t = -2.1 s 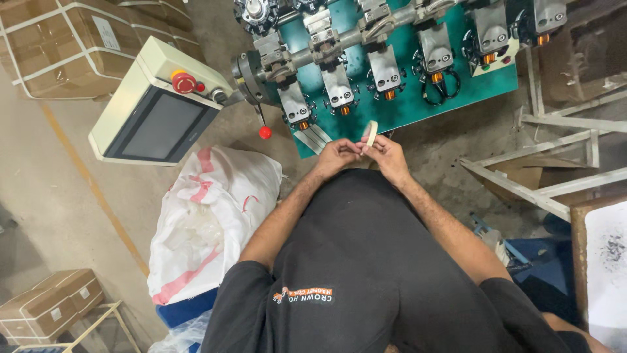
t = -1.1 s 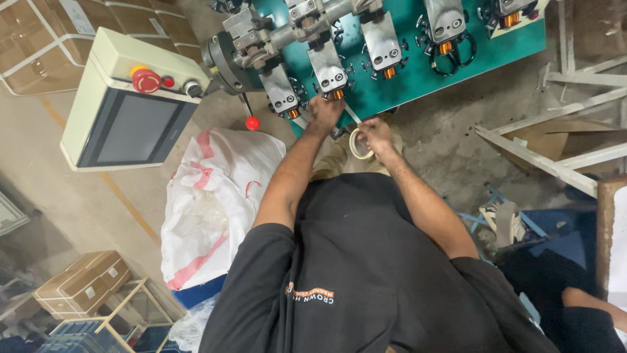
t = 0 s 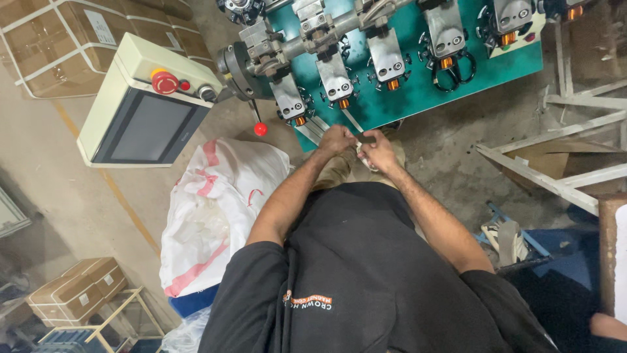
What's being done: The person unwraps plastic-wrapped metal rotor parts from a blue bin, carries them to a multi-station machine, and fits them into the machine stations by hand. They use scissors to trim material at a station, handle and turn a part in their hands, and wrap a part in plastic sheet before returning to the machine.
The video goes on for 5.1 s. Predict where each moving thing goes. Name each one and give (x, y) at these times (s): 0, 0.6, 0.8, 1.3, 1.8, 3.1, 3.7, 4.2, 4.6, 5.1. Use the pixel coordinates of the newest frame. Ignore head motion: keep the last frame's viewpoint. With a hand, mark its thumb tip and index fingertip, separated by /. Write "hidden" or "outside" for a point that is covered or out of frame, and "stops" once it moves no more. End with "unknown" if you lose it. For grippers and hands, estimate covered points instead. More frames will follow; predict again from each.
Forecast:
masking tape roll: (366, 157) (368, 156) (360, 153) (358, 159) (360, 160) (369, 161) (388, 82) stops
black-handled scissors: (452, 70) (452, 70) (452, 70) (452, 70) (452, 70) (452, 70) (447, 69) (436, 118) outside outside
left hand: (367, 135)/(360, 137) (356, 120)/(342, 116) (368, 138)/(363, 140) (342, 101)/(317, 86) (341, 110)/(335, 109) (321, 112)/(314, 116) (270, 176)/(275, 181) (334, 133)/(349, 126) (451, 97)/(471, 88) outside
right hand: (356, 140)/(358, 126) (359, 130)/(350, 128) (349, 137)/(346, 119) (353, 131)/(348, 129) (345, 137)/(343, 138) (359, 137)/(353, 135) (441, 60)/(465, 38) (424, 123)/(435, 129) (619, 47)/outside outside

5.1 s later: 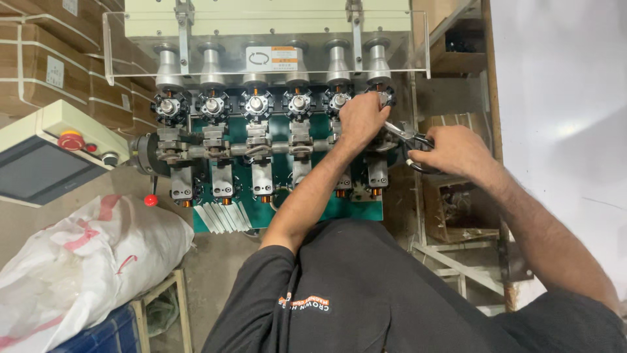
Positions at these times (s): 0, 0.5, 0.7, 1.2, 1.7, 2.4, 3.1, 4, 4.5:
black-handled scissors: (411, 144) (411, 140) (409, 144) (395, 137) (370, 143) (349, 135) (346, 145) (275, 146) (302, 147)
left hand: (388, 107)/(378, 109) (370, 92)/(369, 91) (358, 114)/(359, 111) (342, 111)/(336, 107) (324, 89)/(325, 89) (298, 109)/(290, 111) (279, 112)/(281, 110) (255, 95)/(256, 98) (244, 129)/(247, 122)
right hand: (412, 157)/(433, 151) (411, 149)/(423, 145) (411, 155)/(420, 148) (398, 151)/(406, 144) (370, 150)/(376, 143) (355, 148)/(361, 133) (354, 156)/(361, 150) (291, 155)/(302, 146) (317, 158)/(326, 150)

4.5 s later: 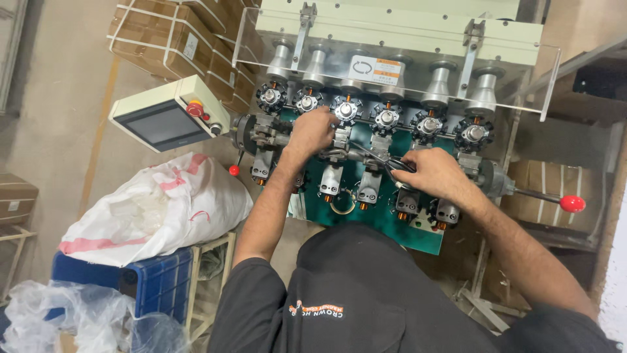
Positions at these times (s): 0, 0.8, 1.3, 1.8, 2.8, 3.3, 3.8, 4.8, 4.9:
black-handled scissors: (385, 163) (308, 143) (326, 143) (274, 132) (375, 259) (382, 219) stops
black rotor with copper coil: (261, 176) (261, 176) (261, 176) (261, 176) (261, 176) (261, 176) (270, 175) (275, 206) (269, 199)
left hand: (332, 129)/(336, 124) (315, 98)/(317, 96) (295, 123)/(302, 116) (278, 105)/(279, 103) (255, 121)/(258, 113) (246, 177)/(247, 172) (261, 147)/(276, 150) (278, 209)/(278, 195) (271, 195)/(277, 189)
right hand: (395, 175)/(406, 169) (325, 159)/(341, 156) (341, 160)/(357, 155) (290, 146)/(304, 141) (384, 274)/(392, 266) (380, 209)/(394, 209) (284, 188)/(287, 179) (296, 200)/(289, 213) (298, 208)/(300, 207)

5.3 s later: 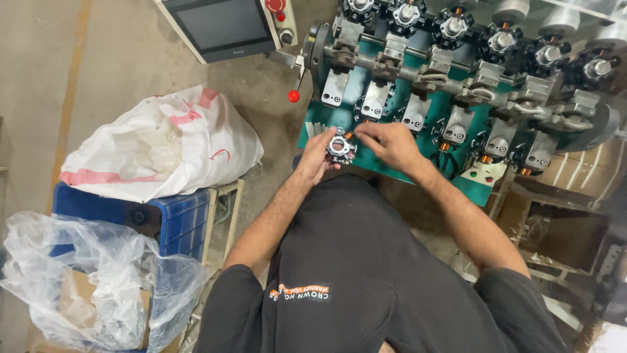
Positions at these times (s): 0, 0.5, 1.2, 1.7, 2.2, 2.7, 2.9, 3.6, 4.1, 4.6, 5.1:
black rotor with copper coil: (340, 148) (340, 125) (309, 164) (324, 148) (349, 144) (358, 151) (368, 138) stops
black rotor with copper coil: (369, 116) (369, 116) (369, 116) (369, 116) (369, 116) (369, 116) (369, 116) (351, 146) (339, 123) (342, 140) (348, 149)
left hand: (334, 128)/(346, 136) (348, 126)/(347, 116) (315, 158)/(316, 157) (332, 153)/(329, 134) (354, 155)/(358, 124) (341, 140)/(339, 136) (356, 105)/(356, 99) (351, 160)/(357, 126) (342, 131)/(344, 109) (347, 133)/(349, 129) (351, 139)/(353, 136)
right hand: (363, 139)/(361, 134) (351, 142)/(348, 134) (348, 153)/(349, 156) (355, 158)/(358, 163) (367, 157)/(375, 137) (363, 145)/(365, 147) (383, 128)/(380, 124) (350, 153)/(354, 144) (374, 140)/(371, 142) (371, 148)/(370, 142) (368, 149)/(361, 140)

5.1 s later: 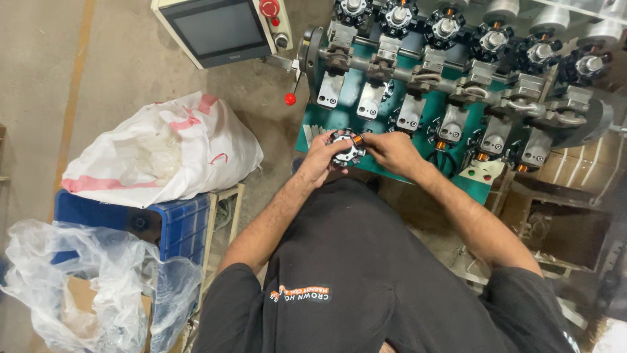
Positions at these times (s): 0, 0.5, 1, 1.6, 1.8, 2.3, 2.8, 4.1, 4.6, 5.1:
black rotor with copper coil: (345, 149) (342, 139) (327, 140) (323, 156) (324, 143) (350, 147) (357, 152) (370, 135) stops
black rotor with copper coil: (405, 125) (405, 125) (405, 125) (405, 125) (405, 125) (405, 125) (405, 125) (360, 134) (350, 141) (342, 134)
strip of masking tape: hidden hidden hidden (334, 152) (344, 146) (360, 147) hidden hidden hidden hidden
left hand: (348, 139)/(350, 136) (324, 116)/(345, 123) (329, 138)/(331, 136) (326, 164)/(323, 142) (334, 150)/(331, 132) (354, 159)/(358, 120) (365, 135)/(365, 135) (367, 138)/(362, 127) (350, 131)/(349, 124) (347, 131)/(346, 128)
right hand: (365, 149)/(358, 140) (352, 127)/(351, 121) (351, 152)/(352, 162) (339, 152)/(344, 156) (358, 157)/(360, 160) (369, 161)/(372, 140) (365, 148)/(369, 145) (380, 143)/(377, 143) (372, 142)/(373, 138) (355, 152)/(357, 149)

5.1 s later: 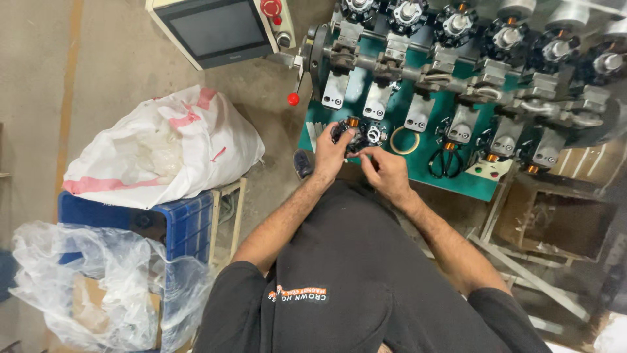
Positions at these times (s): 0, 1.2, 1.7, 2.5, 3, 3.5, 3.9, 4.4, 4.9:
black rotor with copper coil: (373, 136) (373, 136) (373, 136) (376, 163) (499, 340) outside hidden hidden hidden
black rotor with copper coil: (373, 132) (373, 132) (373, 132) (378, 160) (500, 341) outside hidden hidden hidden
black rotor with copper coil: (348, 135) (345, 151) (352, 173) (381, 156) (503, 342) outside hidden hidden hidden
bare black rotor: (393, 87) (393, 87) (393, 87) (393, 87) (404, 112) (400, 145) (405, 182) (332, 130) (331, 102)
left hand: (353, 130)/(352, 126) (345, 147)/(357, 135) (354, 175)/(371, 158) (383, 144)/(372, 140) (391, 122)/(389, 96) (388, 155)/(391, 121) (382, 188)/(406, 165) (309, 100)/(329, 102) (329, 70)/(356, 82)
right hand: (361, 153)/(363, 149) (373, 141)/(376, 143) (360, 176)/(366, 168) (378, 140)/(368, 149) (511, 341)/(504, 333) (549, 352)/(546, 348) (391, 182)/(386, 177) (329, 131)/(326, 134) (328, 110)/(324, 109)

